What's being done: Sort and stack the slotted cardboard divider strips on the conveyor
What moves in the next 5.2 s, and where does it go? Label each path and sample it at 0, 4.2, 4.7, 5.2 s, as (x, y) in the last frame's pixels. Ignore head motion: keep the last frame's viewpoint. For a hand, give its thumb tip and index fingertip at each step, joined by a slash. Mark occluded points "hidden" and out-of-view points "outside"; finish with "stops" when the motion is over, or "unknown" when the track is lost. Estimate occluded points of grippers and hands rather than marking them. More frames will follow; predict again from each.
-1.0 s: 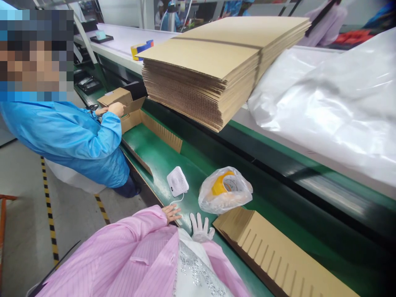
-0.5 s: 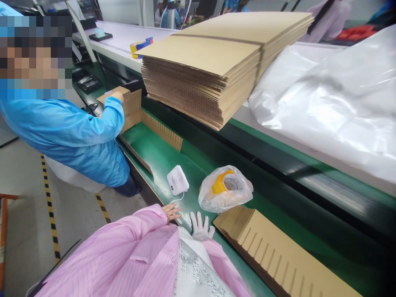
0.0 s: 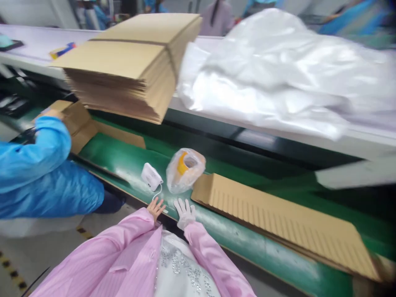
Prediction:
long slotted cardboard divider strip: (285, 219) (237, 239) (253, 238) (272, 249)
right hand: (182, 224)/(176, 204) outside unknown

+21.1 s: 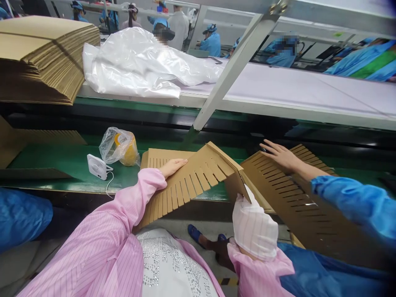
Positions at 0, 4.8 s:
long slotted cardboard divider strip: (183, 181) (153, 178)
notched cardboard panel: (234, 180) (201, 204)
left hand: (190, 160)/(191, 165) (155, 187)/(164, 180)
right hand: (238, 196)/(237, 206) (207, 222)/(216, 220)

